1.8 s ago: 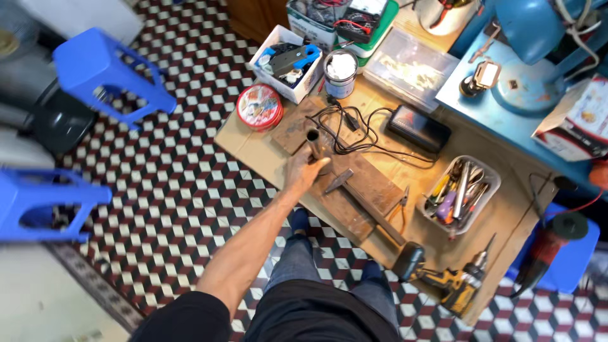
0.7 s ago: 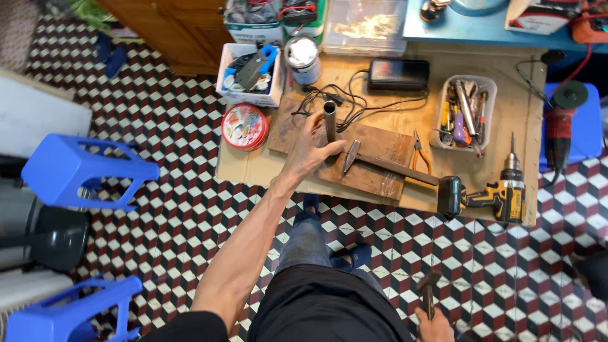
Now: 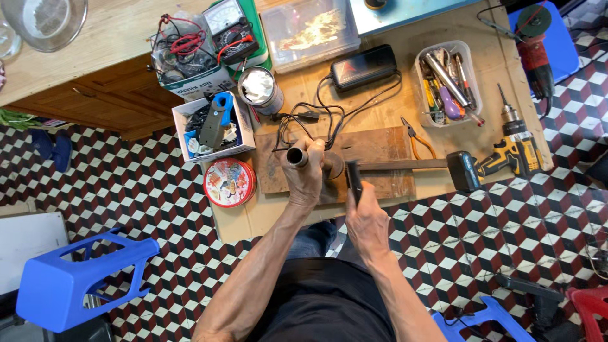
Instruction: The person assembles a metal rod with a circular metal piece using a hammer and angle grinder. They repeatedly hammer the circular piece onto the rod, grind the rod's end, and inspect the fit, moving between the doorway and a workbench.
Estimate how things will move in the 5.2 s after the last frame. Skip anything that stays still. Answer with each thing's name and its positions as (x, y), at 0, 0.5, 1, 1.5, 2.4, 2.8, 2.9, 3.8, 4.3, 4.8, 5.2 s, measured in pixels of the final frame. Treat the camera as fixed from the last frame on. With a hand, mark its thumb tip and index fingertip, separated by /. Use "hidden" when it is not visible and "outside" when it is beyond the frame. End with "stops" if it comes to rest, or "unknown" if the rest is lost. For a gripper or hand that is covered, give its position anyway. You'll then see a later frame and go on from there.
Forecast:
metal tube rod: (306, 160) (303, 164) (313, 169) (303, 169) (313, 168) (324, 177) (319, 168) (309, 161) (337, 166) (308, 157) (311, 163)
hammer with thick dark handle: (357, 190) (343, 176) (343, 180) (354, 189) (355, 186) (363, 189) (363, 188) (351, 185) (360, 192) (366, 190) (357, 182)
left hand: (319, 142)/(317, 159) (317, 135)/(310, 158) (328, 145)/(320, 166) (309, 142)/(309, 162) (334, 147)/(326, 162) (346, 151)/(333, 160) (334, 144)/(326, 155) (320, 136)/(317, 161) (363, 157)/(345, 164) (316, 133)/(316, 147) (324, 138)/(319, 161)
right hand: (352, 196)/(362, 188) (342, 190)/(350, 185) (343, 193)/(351, 190) (349, 200)/(359, 198) (352, 199)/(359, 196) (360, 201)/(366, 198) (360, 201)/(367, 199) (345, 191)/(353, 189) (356, 200)/(363, 201) (360, 196)/(367, 198) (351, 191)/(361, 189)

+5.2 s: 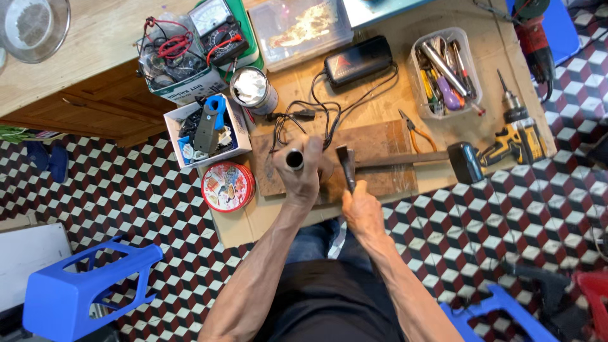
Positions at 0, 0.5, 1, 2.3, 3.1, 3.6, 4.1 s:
metal tube rod: (302, 162) (274, 128) (213, 195) (318, 94) (379, 38) (388, 44) outside
hammer with thick dark handle: (351, 181) (364, 177) (378, 186) (397, 78) stops
round metal piece with hole: (325, 169) (317, 179) (317, 179) (317, 179) (317, 179) (317, 179) hidden
left hand: (311, 137)/(308, 161) (285, 103)/(293, 131) (220, 150)/(223, 164) (214, 42)/(239, 41) (370, 37)/(370, 51) outside outside
right hand: (345, 190)/(355, 186) (359, 186)/(370, 185) (373, 194)/(388, 185) (386, 119)/(388, 101) (384, 19)/(376, 30) (392, 9)/(380, 21) (390, 2)/(381, 2)

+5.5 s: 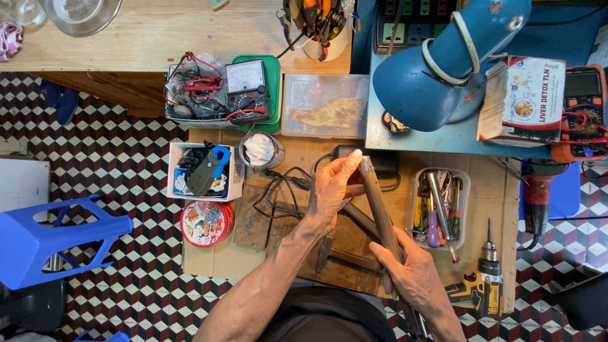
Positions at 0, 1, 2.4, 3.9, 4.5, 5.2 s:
metal tube rod: (387, 233) (391, 236) (396, 241) (409, 232) (404, 231) (401, 233)
left hand: (355, 156)/(365, 164) (363, 156)/(379, 163) (375, 169)/(384, 161) (407, 181)/(411, 157) (401, 180)/(407, 165) (398, 175)/(402, 161)
right hand: (374, 246)/(375, 239) (376, 248)/(383, 236) (381, 250)/(387, 241) (388, 247)/(397, 234) (384, 246)/(393, 238) (382, 244)/(389, 234)

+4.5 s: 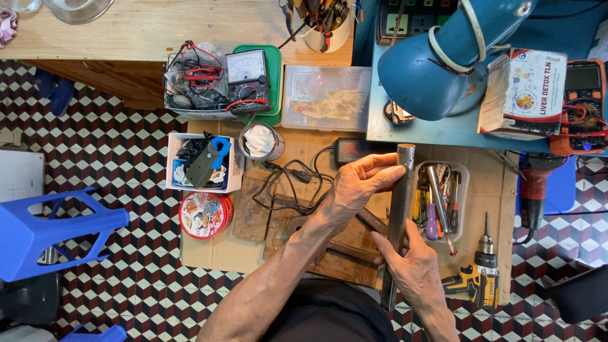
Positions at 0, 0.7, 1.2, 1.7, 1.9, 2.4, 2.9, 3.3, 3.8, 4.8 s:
metal tube rod: (397, 223) (394, 225) (366, 231) (283, 209) (302, 238) (350, 263) (376, 244) (377, 243) (378, 241) (377, 237)
red and black angle grinder: (534, 185) (534, 185) (534, 185) (534, 185) (534, 185) (534, 185) (544, 195) (530, 194) (577, 283) (589, 281)
left hand: (394, 173)/(401, 158) (391, 168)/(396, 154) (372, 219)/(363, 226) (288, 196)/(293, 199) (311, 224)/(308, 227) (363, 254)/(358, 249) (386, 237)/(378, 231) (384, 239)/(373, 232) (384, 233)/(371, 225) outside/(496, 314)
right hand: (377, 238)/(386, 231) (374, 237)/(382, 226) (355, 242)/(364, 232) (367, 298)/(373, 284) (354, 306)/(366, 289) (446, 331)/(446, 322) (560, 244)/(574, 243) (534, 189)/(553, 187) (562, 287)/(587, 291) (570, 308)/(600, 300)

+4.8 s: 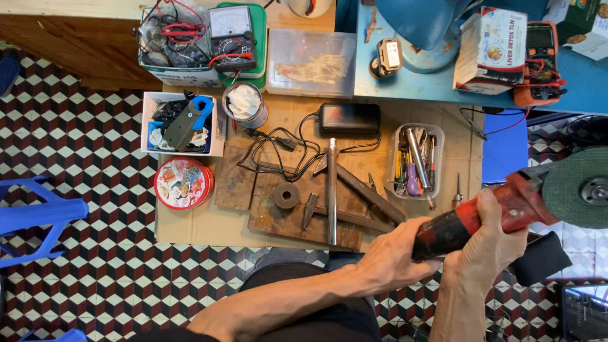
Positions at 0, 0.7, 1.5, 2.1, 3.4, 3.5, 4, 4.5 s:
red and black angle grinder: (508, 207) (480, 226) (493, 268) (518, 296) (473, 290) (472, 287) (465, 260) (428, 213)
clear plastic tub of hand tools: (416, 161) (416, 161) (416, 161) (418, 164) (438, 136) stops
left hand: (437, 278)/(431, 225) (438, 283)/(424, 280) (452, 301)/(431, 297) (394, 196)/(382, 178) (318, 231)/(318, 242) (319, 230)/(320, 240) (366, 221)/(363, 229) (409, 266)/(407, 249)
right hand: (485, 200)/(509, 196) (506, 215)/(483, 205) (517, 252)/(503, 245) (545, 289)/(515, 279) (493, 287)/(466, 273) (492, 283)/(466, 269) (489, 253)/(462, 242) (429, 203)/(422, 201)

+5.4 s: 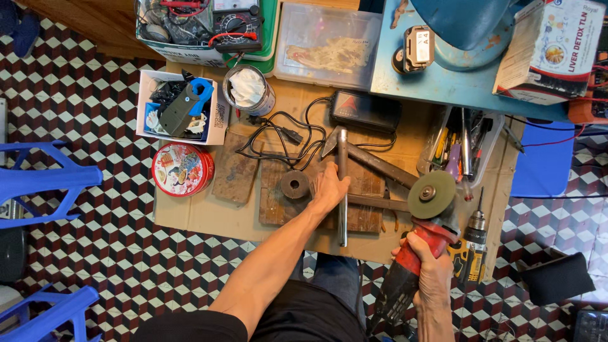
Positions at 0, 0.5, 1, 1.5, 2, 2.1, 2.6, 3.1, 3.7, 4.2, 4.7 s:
metal tube rod: (343, 187) (334, 193) (328, 214) (318, 175) (328, 205) (330, 205) (325, 209) stops
hammer with flat wooden handle: (366, 200) (366, 200) (366, 203) (374, 168) (320, 108) stops
red and black angle grinder: (421, 247) (385, 213) (433, 265) (440, 291) (425, 278) (417, 266) (374, 231) (372, 225) (370, 219) (361, 206) (355, 201)
left hand: (351, 175)/(339, 167) (344, 192)/(330, 178) (345, 212)/(342, 194) (328, 172)/(330, 164) (343, 190)/(335, 183) (343, 194)/(335, 184) (329, 215)/(321, 195) (334, 214)/(319, 201) (333, 213)/(320, 201) (330, 215)/(319, 198) (330, 217)/(321, 192)
right hand: (413, 236)/(411, 236) (376, 207)/(378, 208) (427, 250)/(427, 249) (445, 278)/(442, 275) (426, 262)/(426, 260) (414, 255)/(415, 252) (366, 224)/(367, 225) (364, 218)/(365, 219) (362, 211)/(365, 211) (352, 197)/(356, 194) (347, 197)/(354, 189)

